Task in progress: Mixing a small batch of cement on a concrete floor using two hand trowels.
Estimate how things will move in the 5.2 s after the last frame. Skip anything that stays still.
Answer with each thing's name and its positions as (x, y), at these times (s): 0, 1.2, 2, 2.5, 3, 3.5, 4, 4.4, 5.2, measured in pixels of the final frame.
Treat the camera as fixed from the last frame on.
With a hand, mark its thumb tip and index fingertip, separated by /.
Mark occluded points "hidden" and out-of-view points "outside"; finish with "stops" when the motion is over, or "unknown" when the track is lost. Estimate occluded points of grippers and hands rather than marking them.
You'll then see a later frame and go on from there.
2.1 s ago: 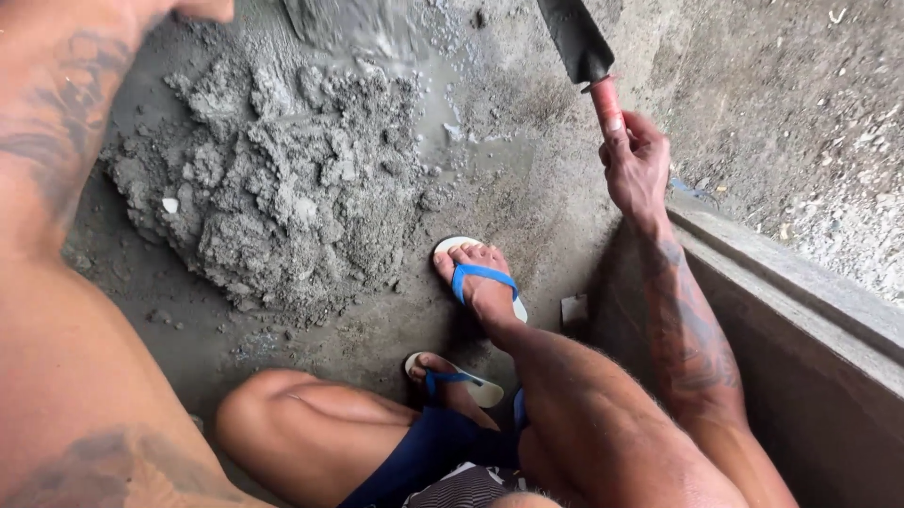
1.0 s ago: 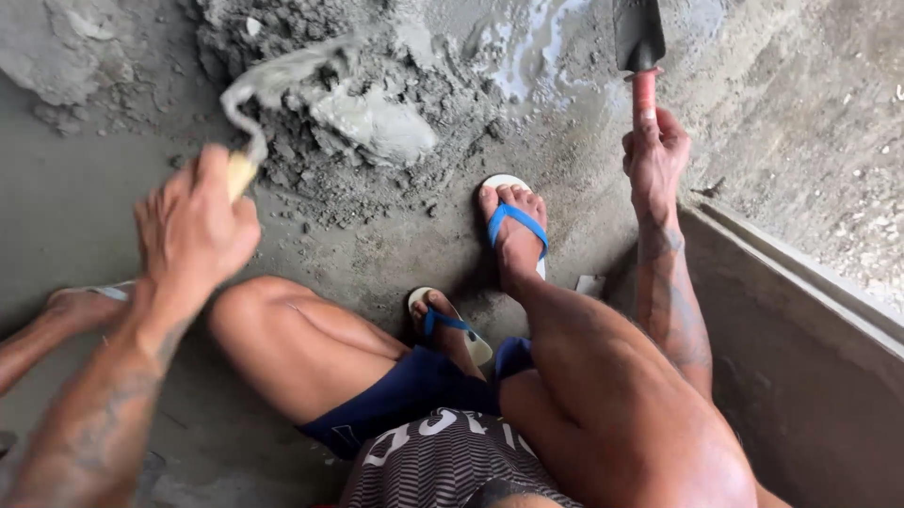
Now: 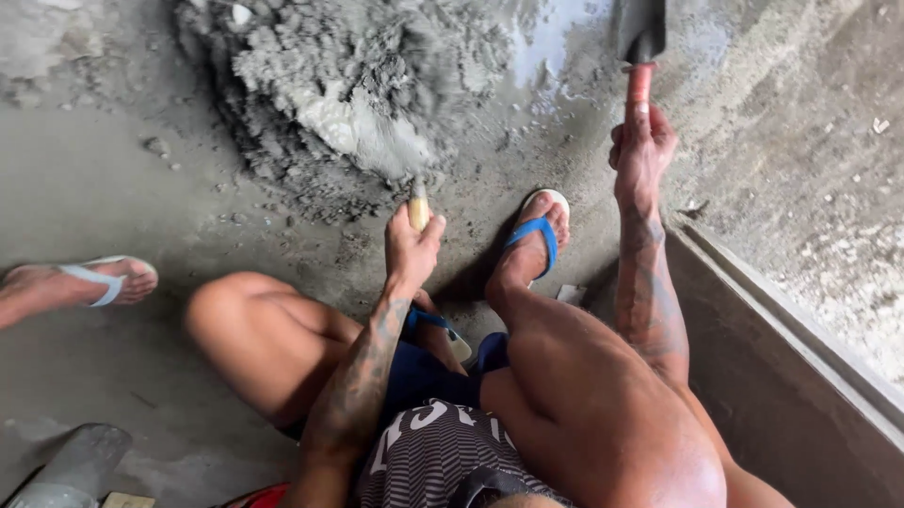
wide pointed trowel with wooden handle: (411, 162) (303, 155) (218, 251) (286, 199) (263, 113) (207, 271) (247, 146) (256, 104) (286, 167)
narrow dark trowel with red handle: (643, 49) (641, 10) outside outside outside outside outside outside outside
left hand: (438, 220)/(429, 222) (340, 276)/(322, 254) (305, 305)/(299, 308) (346, 257)/(340, 262) (295, 181)/(292, 178) (271, 306)/(269, 309) (293, 246)/(284, 245) (283, 157)/(281, 155) (336, 260)/(317, 243)
right hand: (644, 102)/(626, 113) (648, 67)/(634, 87) outside outside unknown

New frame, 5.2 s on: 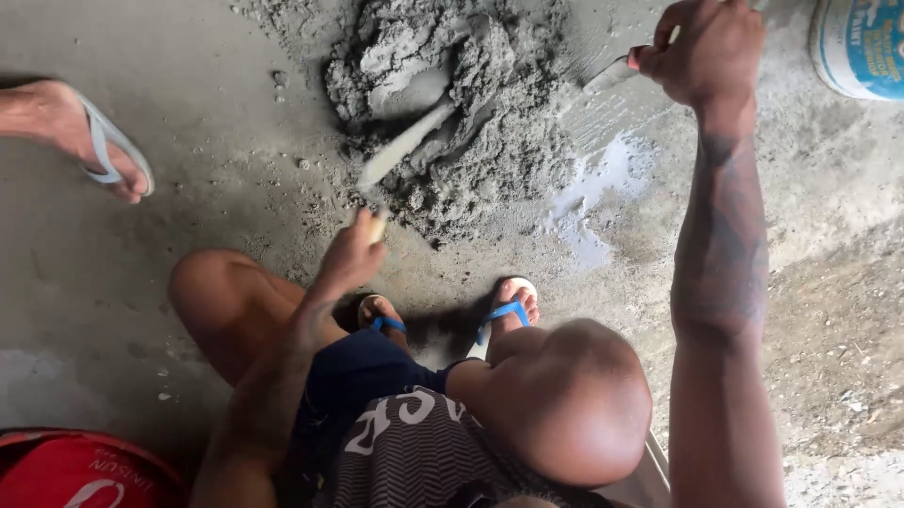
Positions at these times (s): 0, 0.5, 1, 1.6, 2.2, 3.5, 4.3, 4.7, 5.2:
wide pointed trowel with wooden handle: (393, 158) (358, 115) (390, 90) (283, 94) (427, 93) (420, 173) (459, 127) (381, 154) (354, 233)
left hand: (382, 242)/(373, 222) (363, 176)/(357, 148) (376, 176)/(369, 157) (289, 152)/(287, 154) (394, 139)/(391, 136) (397, 236)/(396, 224) (422, 176)/(422, 166) (374, 240)/(366, 217) (395, 280)/(388, 281)
right hand: (627, 49)/(655, 46) (634, 55)/(663, 58) (643, 59)/(667, 66) (663, 59)/(674, 70) (654, 50)/(661, 72) (648, 66)/(684, 82) (653, 66)/(677, 86) (621, 81)/(642, 85) (604, 74)/(608, 78)

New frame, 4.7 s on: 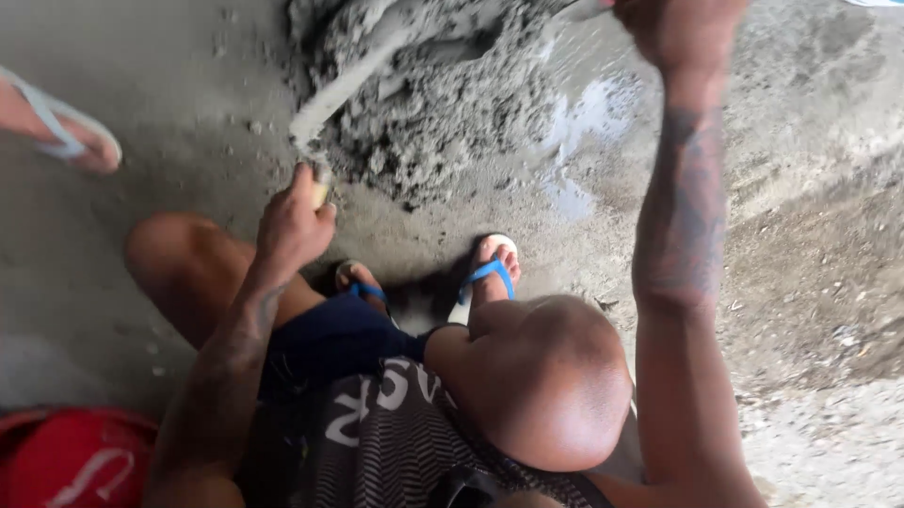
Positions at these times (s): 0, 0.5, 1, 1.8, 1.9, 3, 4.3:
wide pointed trowel with wooden handle: (325, 110) (317, 199) (365, 168) (288, 96) (256, 139) (349, 33) (190, 91)
left hand: (327, 207)/(317, 182) (366, 246)/(359, 247) (386, 209)/(380, 208) (328, 194)/(318, 176) (301, 211)/(300, 207) (340, 104)/(329, 89) (238, 149)/(230, 152)
right hand: (589, 3)/(613, 7) outside/(574, 1) outside outside outside outside outside

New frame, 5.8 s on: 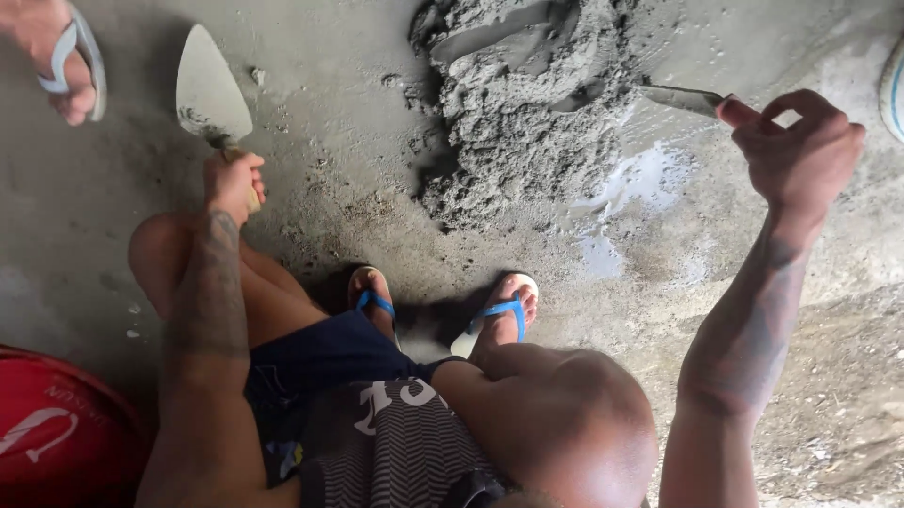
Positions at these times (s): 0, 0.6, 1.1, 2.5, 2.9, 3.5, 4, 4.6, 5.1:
wide pointed trowel with wooden handle: (216, 110) (429, 144) (458, 100) (373, 24) (381, 12) (335, 55) outside (508, 45) (505, 89)
left hand: (260, 162)/(256, 165) (435, 203)/(431, 204) (436, 184)/(428, 177) (377, 91)/(376, 73) (372, 100)/(365, 72) (355, 135)/(346, 119) (435, 72)/(440, 38) (473, 130)/(470, 126) (474, 160)/(471, 155)
right hand: (738, 94)/(763, 106) (730, 98)/(751, 114) (748, 109)/(760, 118) (727, 100)/(754, 115) (727, 82)/(749, 101) (732, 85)/(752, 107) (740, 101)/(756, 122) (734, 85)/(761, 103) (737, 89)/(754, 111)

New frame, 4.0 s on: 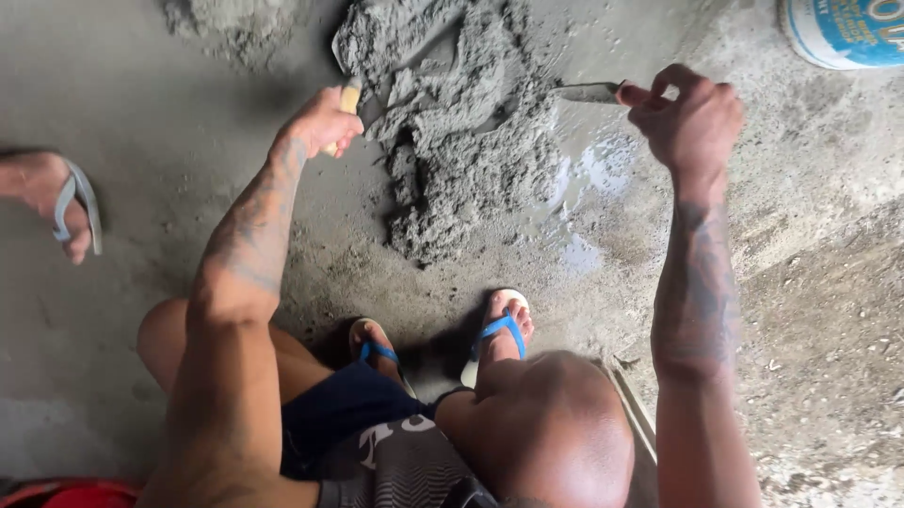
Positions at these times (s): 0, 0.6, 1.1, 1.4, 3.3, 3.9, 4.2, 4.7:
wide pointed trowel with wooden handle: (362, 59) (411, 90) (424, 126) (399, 146) (409, 91) (418, 149) (424, 157) (419, 135)
narrow dark trowel with red handle: (605, 93) (602, 79) (601, 82) (614, 87) hidden (686, 68) (687, 64) (672, 80)
left hand: (361, 129)/(360, 100) (403, 170)/(401, 167) (416, 195)/(412, 191) (381, 230)/(378, 205) (422, 158)/(416, 155) (424, 216)/(420, 213) (434, 223)/(428, 226) (433, 200)/(430, 195)

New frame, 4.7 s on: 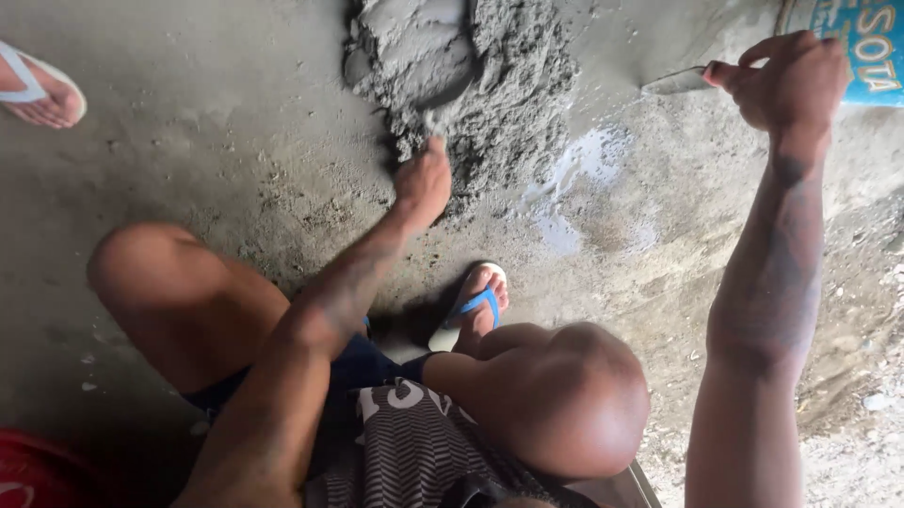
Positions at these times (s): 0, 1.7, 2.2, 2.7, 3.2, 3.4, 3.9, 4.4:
wide pointed trowel with wooden handle: (438, 87) (453, 31) (349, 44) (360, 31) (415, 48) (430, 47) (404, 46) (405, 66)
narrow dark trowel with red handle: (692, 79) (698, 86) (686, 85) (657, 92) (629, 170) (522, 137) (391, 123) (442, 62)
left hand: (441, 159)/(438, 154) (424, 118)/(421, 93) (371, 169)/(364, 151) (362, 144)/(355, 135) (393, 125)/(387, 94) (402, 119)/(402, 89) (375, 130)/(379, 94) (369, 141)/(382, 105)
right hand: (709, 62)/(742, 57) (712, 65)/(736, 83) (708, 68)/(730, 84) (674, 80)/(687, 106) (626, 216)/(643, 202) (539, 226)/(557, 191) (415, 206)/(429, 159) (447, 145)/(463, 100)

